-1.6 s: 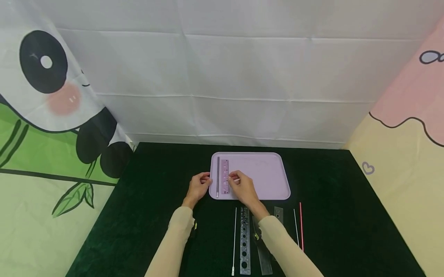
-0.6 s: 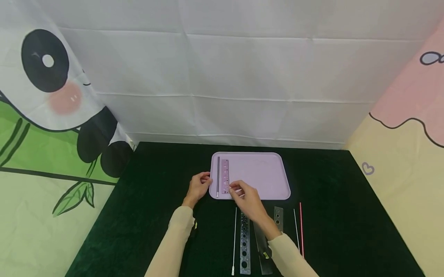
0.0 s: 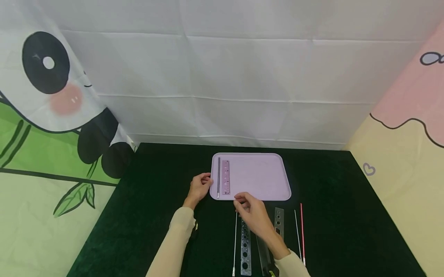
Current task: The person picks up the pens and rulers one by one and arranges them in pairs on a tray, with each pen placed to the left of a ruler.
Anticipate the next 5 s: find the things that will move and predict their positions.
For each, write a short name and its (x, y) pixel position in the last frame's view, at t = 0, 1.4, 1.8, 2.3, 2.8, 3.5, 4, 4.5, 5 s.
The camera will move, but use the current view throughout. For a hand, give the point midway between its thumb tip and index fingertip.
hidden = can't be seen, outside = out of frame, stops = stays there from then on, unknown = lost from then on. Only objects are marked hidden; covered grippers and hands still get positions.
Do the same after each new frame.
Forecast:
dark pencil with white eraser: (235, 242) (235, 242) (233, 241) (233, 241) (234, 241) (236, 236) (242, 226) (246, 216) (246, 207)
right hand: (228, 200) (228, 233) (226, 233) (227, 232) (227, 231) (231, 224) (236, 216) (240, 208) (240, 199)

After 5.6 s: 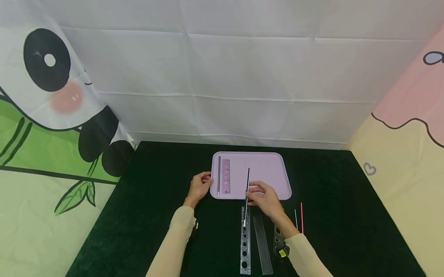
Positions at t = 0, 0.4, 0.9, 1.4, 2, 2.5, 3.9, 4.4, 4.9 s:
dark pencil with white eraser: (247, 197) (247, 192) (244, 186) (243, 181) (243, 175) (243, 175) (237, 176) stops
right hand: (241, 188) (240, 184) (238, 179) (237, 174) (237, 169) (237, 169) (232, 172) stops

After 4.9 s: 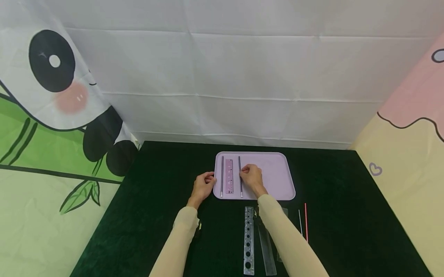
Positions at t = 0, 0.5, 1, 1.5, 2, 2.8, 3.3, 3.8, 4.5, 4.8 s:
right hand: (235, 172) (236, 172) (239, 172) (240, 176) (240, 180) (240, 188) (241, 198) (241, 211) (243, 227) (244, 228)

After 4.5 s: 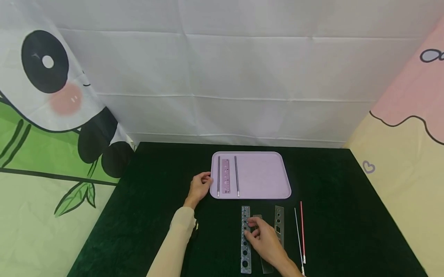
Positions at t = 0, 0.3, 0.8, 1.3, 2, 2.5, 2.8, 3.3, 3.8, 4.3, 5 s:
clear ruler with round holes: (246, 239) (246, 240) (244, 239) (242, 239) (240, 240) (240, 241) (241, 241) (244, 232) (247, 217) (247, 207) (249, 191)
right hand: (240, 226) (240, 228) (236, 229) (235, 232) (233, 234) (233, 237) (233, 236) (237, 225) (241, 212) (242, 204) (245, 190)

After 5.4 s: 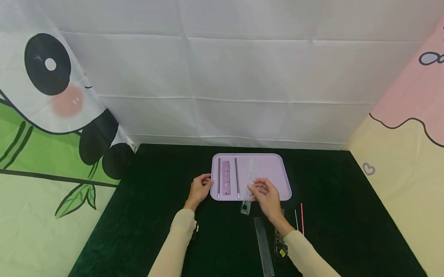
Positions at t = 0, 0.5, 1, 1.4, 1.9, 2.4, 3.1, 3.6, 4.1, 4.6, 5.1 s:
clear ruler with round holes: (249, 186) (252, 178) (251, 173) (249, 173) (247, 176) stops
right hand: (245, 184) (247, 176) (245, 171) (243, 169) (241, 173) (240, 174) (240, 176) (239, 176) (238, 176) (239, 175) (242, 175)

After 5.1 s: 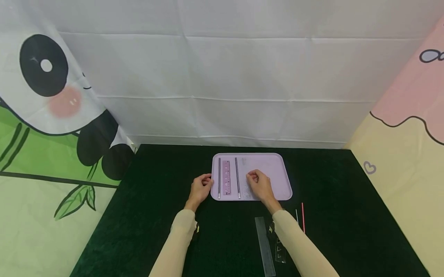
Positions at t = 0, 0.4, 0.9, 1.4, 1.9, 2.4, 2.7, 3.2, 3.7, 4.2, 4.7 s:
dark pencil with white eraser: (297, 216) (297, 216) (297, 216) (297, 216) (297, 216) (297, 216) (297, 216) (297, 216) (297, 216) (308, 230) (303, 231)
right hand: (241, 175) (242, 174) (243, 178) (249, 186) (256, 195) (264, 203) (269, 210) (282, 218) (292, 224) (289, 226) (287, 226)

